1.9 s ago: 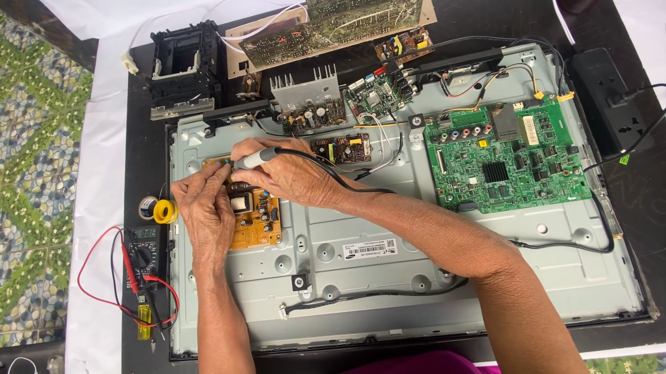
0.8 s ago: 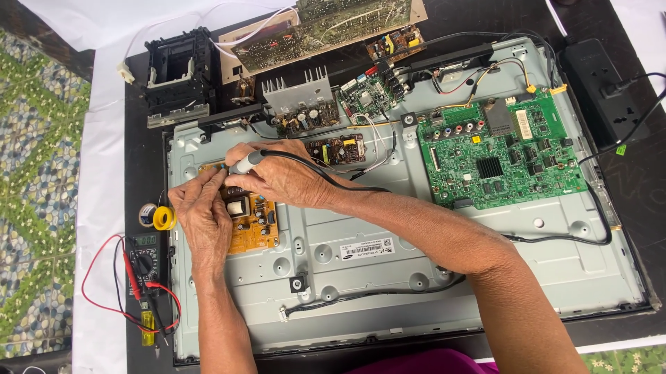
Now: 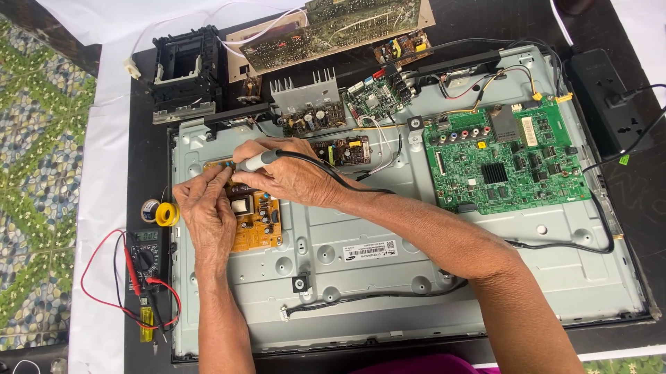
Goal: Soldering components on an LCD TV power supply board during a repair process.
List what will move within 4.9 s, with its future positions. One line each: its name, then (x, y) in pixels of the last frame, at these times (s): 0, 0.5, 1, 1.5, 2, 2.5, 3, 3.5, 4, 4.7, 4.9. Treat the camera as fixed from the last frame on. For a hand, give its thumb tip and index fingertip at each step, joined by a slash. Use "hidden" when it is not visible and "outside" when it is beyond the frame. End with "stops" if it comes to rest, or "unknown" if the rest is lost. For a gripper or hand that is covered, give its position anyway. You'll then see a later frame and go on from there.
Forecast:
grey and white soldering iron: (257, 161) (259, 159) (259, 158) (259, 157) (257, 158) (257, 158) (258, 160) (257, 159) (260, 151) (306, 158) (320, 148)
left hand: (217, 186)/(232, 170) (218, 187)/(232, 172) (218, 187)/(232, 171) (218, 187)/(232, 171) (218, 188)/(232, 171) (218, 188)/(232, 171) (218, 188)/(231, 170) (199, 193)/(202, 180) (201, 192)/(208, 180) stops
right hand: (237, 171)/(238, 160) (236, 172)/(236, 158) (236, 171)/(237, 156) (238, 172)/(241, 158) (236, 172)/(236, 156) (237, 174)/(240, 158) (238, 171)/(234, 155) (236, 171)/(237, 157) (236, 169)/(235, 152) (280, 187)/(289, 167) (290, 173)/(293, 157)

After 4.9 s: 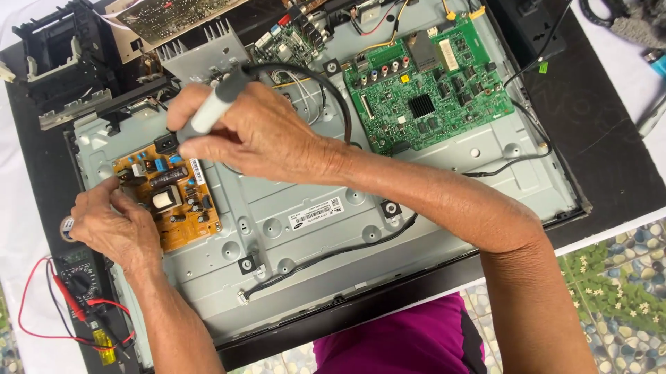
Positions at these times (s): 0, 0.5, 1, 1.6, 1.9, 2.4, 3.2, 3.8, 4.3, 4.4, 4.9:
grey and white soldering iron: (208, 112) (161, 151) (174, 115) (177, 112) (180, 111) (182, 109) (188, 95) (189, 99) (189, 98) (190, 99) (186, 115)
left hand: (115, 201)/(116, 177) (127, 215)/(121, 196) (134, 213)/(121, 201) (144, 210)/(121, 201) (167, 197)/(147, 184) (159, 190)/(160, 183) (156, 194)/(161, 188) (160, 200)/(159, 187) stops
right hand: (178, 148)/(177, 130) (139, 184)/(148, 171) (149, 140)/(156, 134) (157, 132)/(156, 125) (154, 132)/(162, 122) (160, 127)/(163, 123) (165, 116)/(171, 110) (165, 123)/(175, 116) (164, 122)/(177, 117) (165, 124)/(176, 119) (160, 136)/(170, 126)

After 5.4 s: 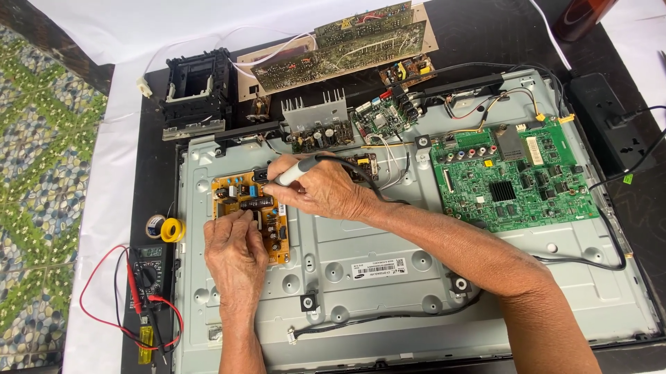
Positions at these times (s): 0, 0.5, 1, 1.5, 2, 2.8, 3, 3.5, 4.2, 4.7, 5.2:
grey and white soldering iron: (290, 175) (287, 180) (313, 177) (301, 200) (304, 200) (304, 210) (302, 210) (302, 210) (313, 196) stops
right hand: (268, 189)/(274, 176) (266, 191)/(274, 180) (287, 197)/(293, 188) (284, 216)/(287, 201) (282, 211)/(282, 199) (280, 223)/(283, 205) (280, 224)/(284, 207) (279, 224)/(283, 206) (286, 214)/(289, 199) stops

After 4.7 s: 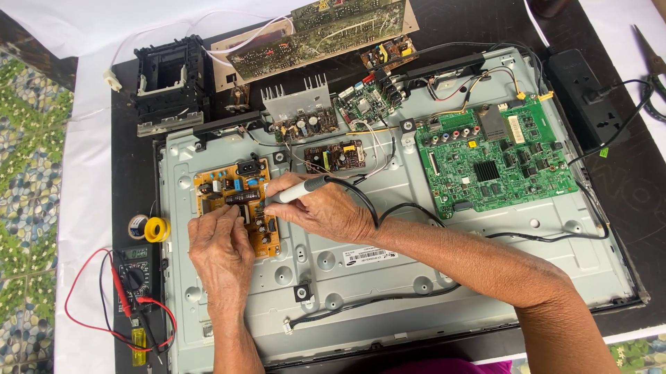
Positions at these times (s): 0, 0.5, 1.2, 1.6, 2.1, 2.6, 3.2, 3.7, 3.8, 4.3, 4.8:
grey and white soldering iron: (293, 192) (297, 191) (289, 200) (290, 201) (300, 193) (299, 191) (301, 192) (302, 204) (300, 205) (290, 221) (293, 210)
right hand: (271, 211)/(273, 191) (269, 208)/(274, 195) (273, 213)/(276, 199) (270, 216)/(278, 201) (275, 205)/(273, 197) (275, 203)/(275, 192) (277, 202)/(275, 193) (270, 213)/(267, 200) (266, 215)/(261, 202) (265, 226)/(255, 215) (263, 220)/(259, 207)

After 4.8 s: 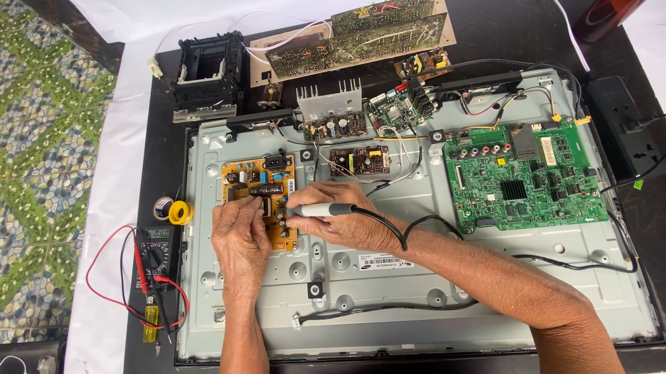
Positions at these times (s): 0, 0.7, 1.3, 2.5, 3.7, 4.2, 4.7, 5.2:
grey and white soldering iron: (316, 210) (313, 207) (323, 202) (303, 235) (319, 211) (317, 214) (313, 220) (315, 224)
right hand: (287, 216)/(285, 202) (286, 214)/(283, 201) (290, 213)/(284, 198) (281, 243)/(278, 229) (293, 216)/(291, 208) (295, 221)/(292, 216) (290, 226)/(292, 220) (291, 230)/(294, 227)

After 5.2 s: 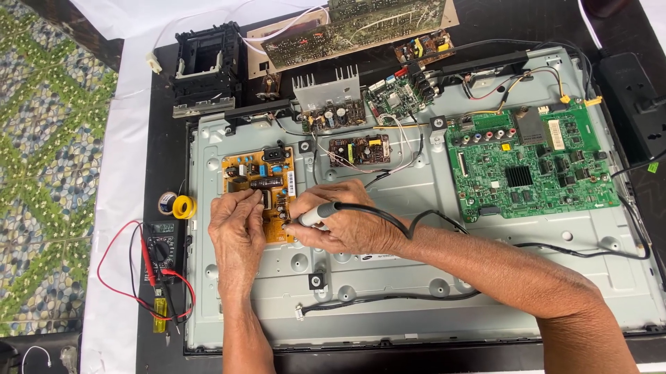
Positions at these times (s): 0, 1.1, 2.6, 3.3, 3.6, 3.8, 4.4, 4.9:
grey and white soldering iron: (311, 216) (404, 104) outside (591, 94) (610, 86) (538, 102) (466, 117) (466, 120)
left hand: (257, 204)/(263, 192) (399, 360)/(390, 317) (442, 281)/(446, 228) (363, 160)/(357, 136) (357, 160)/(358, 140) (358, 162)/(359, 146) (341, 149)/(348, 132) (354, 155)/(360, 144)
right hand: (287, 222)/(290, 219) (340, 129)/(338, 119) outside (540, 90)/(533, 92) (554, 82)/(544, 77) (486, 101)/(482, 95) (416, 123)/(417, 108) (420, 121)/(420, 107)

